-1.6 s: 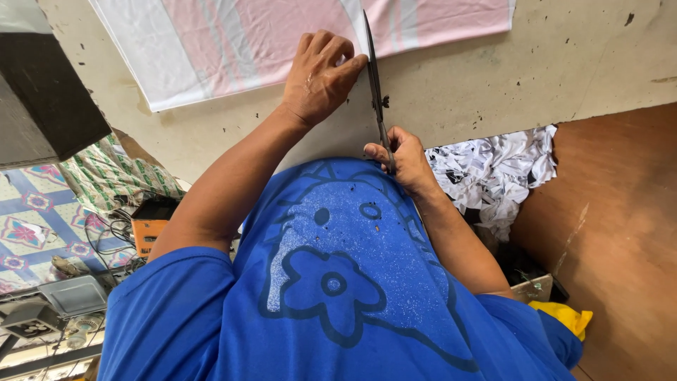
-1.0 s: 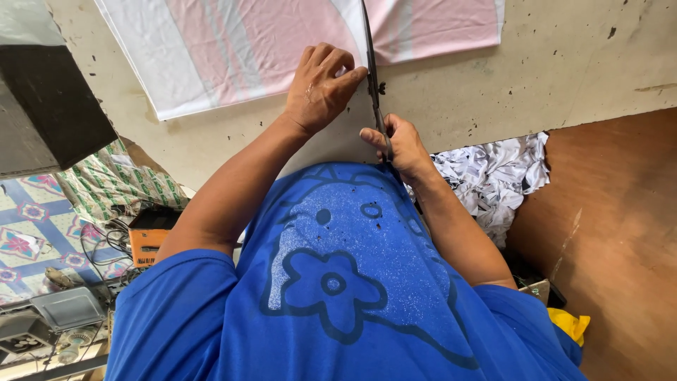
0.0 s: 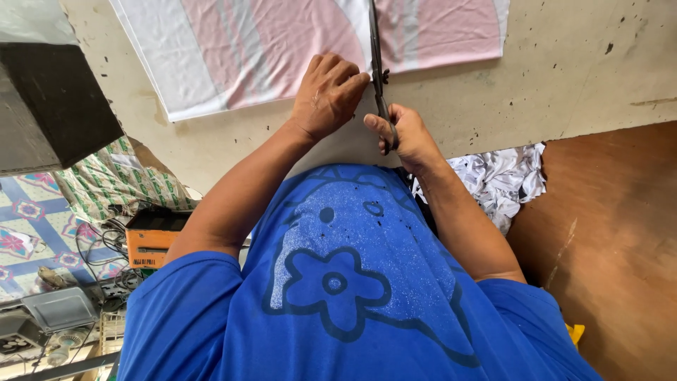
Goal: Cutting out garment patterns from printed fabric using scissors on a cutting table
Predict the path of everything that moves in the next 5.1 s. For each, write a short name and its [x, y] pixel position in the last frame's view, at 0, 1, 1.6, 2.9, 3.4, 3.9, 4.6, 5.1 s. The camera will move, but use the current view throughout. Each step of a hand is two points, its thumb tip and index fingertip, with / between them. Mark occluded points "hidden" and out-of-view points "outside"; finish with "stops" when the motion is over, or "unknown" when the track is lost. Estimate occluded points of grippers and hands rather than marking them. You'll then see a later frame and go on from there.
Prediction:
large black tailor's scissors: [379, 80] [377, 44] [377, 22] outside outside outside outside outside
pink and white printed fabric panel: [259, 51] [256, 49] [255, 49] [263, 31] [246, 46] [240, 44] [231, 37] [246, 44]
left hand: [361, 76]/[365, 79] [350, 77]/[359, 81] [347, 84]/[356, 89] [249, 35]/outside unknown
right hand: [365, 116]/[387, 123] [361, 66]/[378, 80] [359, 43]/[378, 57] [316, 22]/[346, 31] outside outside outside outside

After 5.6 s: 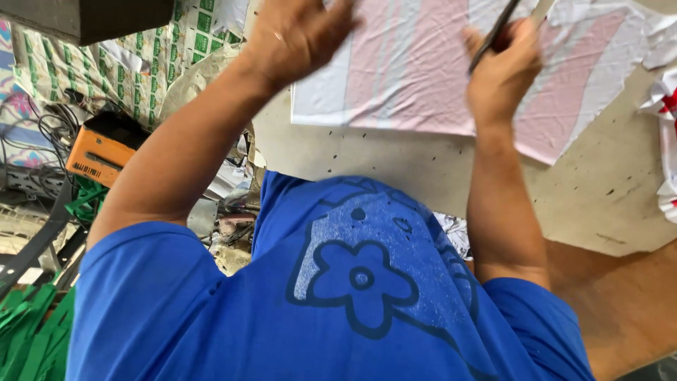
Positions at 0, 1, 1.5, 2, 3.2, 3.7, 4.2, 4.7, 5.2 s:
large black tailor's scissors: [497, 30] [347, 179] [346, 174] [347, 158] [354, 113] [358, 86] [362, 57] [369, 22] [449, 12]
pink and white printed fabric panel: [389, 58] [407, 112] [406, 115] [412, 116] [436, 63] stops
white fabric strip: hidden hidden hidden [324, 72] [331, 55] [336, 46] [340, 44] [342, 28] [312, 25]
right hand: [478, 34]/[491, 50] [326, 217]/[345, 219] [322, 209]/[344, 217] [319, 194]/[340, 204] [330, 147]/[349, 163] [333, 118]/[350, 139] [337, 87]/[353, 112] [341, 53]/[361, 81] [399, 65]/[408, 82]

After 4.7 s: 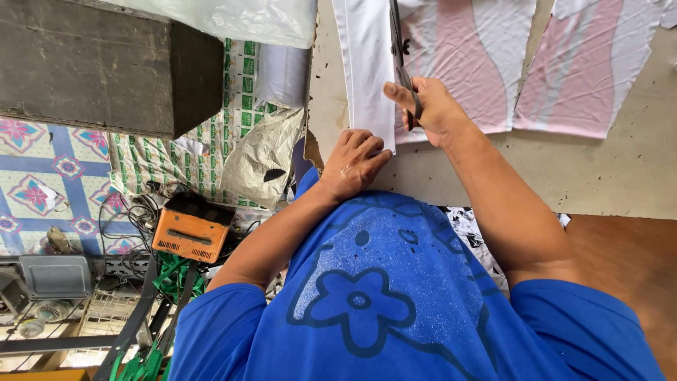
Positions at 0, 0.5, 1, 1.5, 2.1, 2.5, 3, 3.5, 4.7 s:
large black tailor's scissors: [400, 55] [464, 30] [638, 170] [637, 143] [660, 140] stops
pink and white printed fabric panel: [463, 61] [463, 61] [463, 61] [463, 61] [451, 68] [447, 84] [431, 83] [433, 82] [435, 87]
white fabric strip: [368, 72] [349, 75] [490, 189] [610, 186] stops
left hand: [385, 153]/[388, 155] [376, 171]/[384, 166] [533, 212]/[524, 210] [533, 127]/[539, 113] [431, 112]/[411, 89] [434, 112]/[418, 86] [444, 163]/[450, 157] [435, 169]/[446, 159] [427, 152]/[413, 141]
right hand: [382, 83]/[402, 102] [432, 81]/[442, 93] [601, 183]/[611, 201] [612, 183]/[631, 180] [581, 135]/[591, 127] [485, 93]/[482, 86] [454, 7]/[467, 0] [464, 4]/outside [465, 10]/[477, 4]

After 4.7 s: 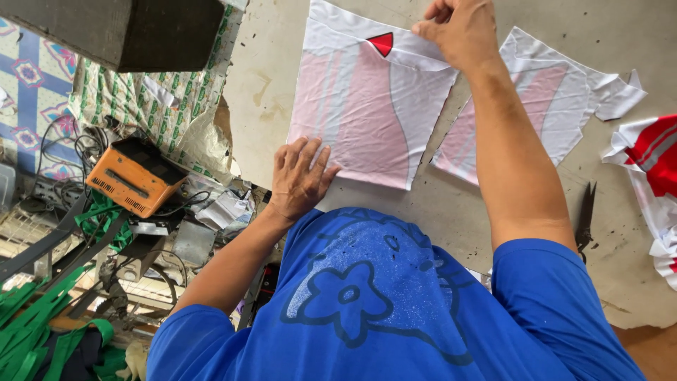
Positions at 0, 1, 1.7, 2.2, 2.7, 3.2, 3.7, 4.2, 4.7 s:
large black tailor's scissors: [585, 224] [585, 224] [588, 235] [583, 212] [555, 222] [421, 208] [417, 227] [413, 195] [414, 196]
pink and white printed fabric panel: [368, 101] [371, 94] [389, 73] [375, 96] [375, 96] [363, 102] [363, 102] [362, 106] [359, 111]
left hand: [340, 162]/[328, 146] [382, 94]/[382, 47] [389, 136]/[392, 96] [254, 201]/[242, 190] [345, 169]/[351, 164] [407, 162]/[409, 155] [411, 166]/[407, 159] [414, 160]/[415, 163] [406, 156]/[414, 162]
right hand: [415, 35]/[426, 32] [411, 49]/[419, 40] [570, 230]/[586, 226] [565, 255]/[585, 242] [516, 260]/[528, 256] [406, 248]/[418, 255] [408, 263]/[419, 267] [395, 231]/[419, 242] [395, 230]/[422, 243]

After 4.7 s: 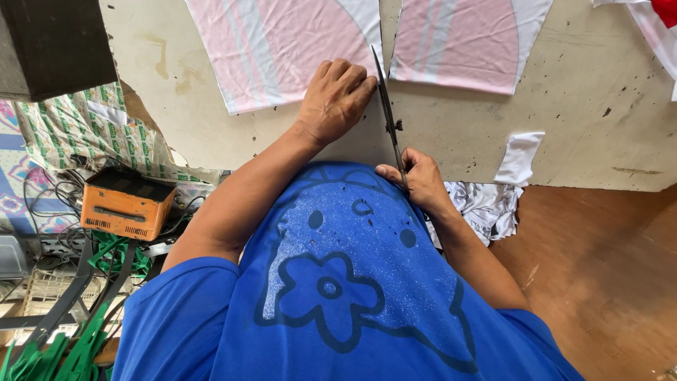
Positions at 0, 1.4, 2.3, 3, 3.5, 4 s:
large black tailor's scissors: [390, 125] [398, 103] [399, 81] [390, 63] [376, 48] [371, 47]
pink and white printed fabric panel: [288, 44] [292, 37] [289, 36] [287, 37] [286, 26] [287, 27]
left hand: [358, 79]/[368, 81] [364, 84]/[372, 84] [365, 86]/[369, 91] stops
right hand: [376, 167]/[409, 172] [395, 150]/[427, 148] [409, 132]/[437, 127] [407, 116]/[437, 107] [399, 104]/[432, 89] [396, 101]/[427, 90]

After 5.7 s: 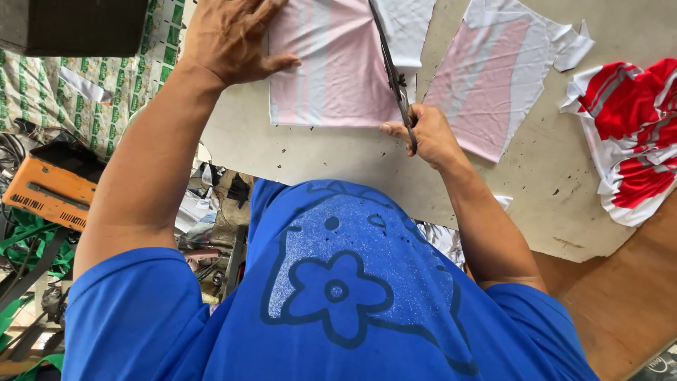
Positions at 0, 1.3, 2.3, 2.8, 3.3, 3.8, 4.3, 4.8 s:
large black tailor's scissors: [396, 80] [373, 48] [369, 16] outside [426, 86] [385, 197] [379, 156] [378, 158]
pink and white printed fabric panel: [333, 58] [318, 43] [319, 33] [327, 24] [306, 95] [303, 60] [304, 70] [305, 68]
left hand: [296, 63]/outside [295, 63]/outside [292, 62]/outside [318, 38]/outside [313, 119]/[321, 46] [335, 114]/[323, 49] [338, 120]/[329, 59] [340, 121]/[331, 60]
right hand: [380, 128]/[408, 128] [355, 86]/[381, 98] [348, 52]/[375, 65] [379, 4]/[396, 17] [410, 133]/[433, 136] [382, 234]/[401, 235] [364, 198]/[394, 200] [363, 197]/[394, 201]

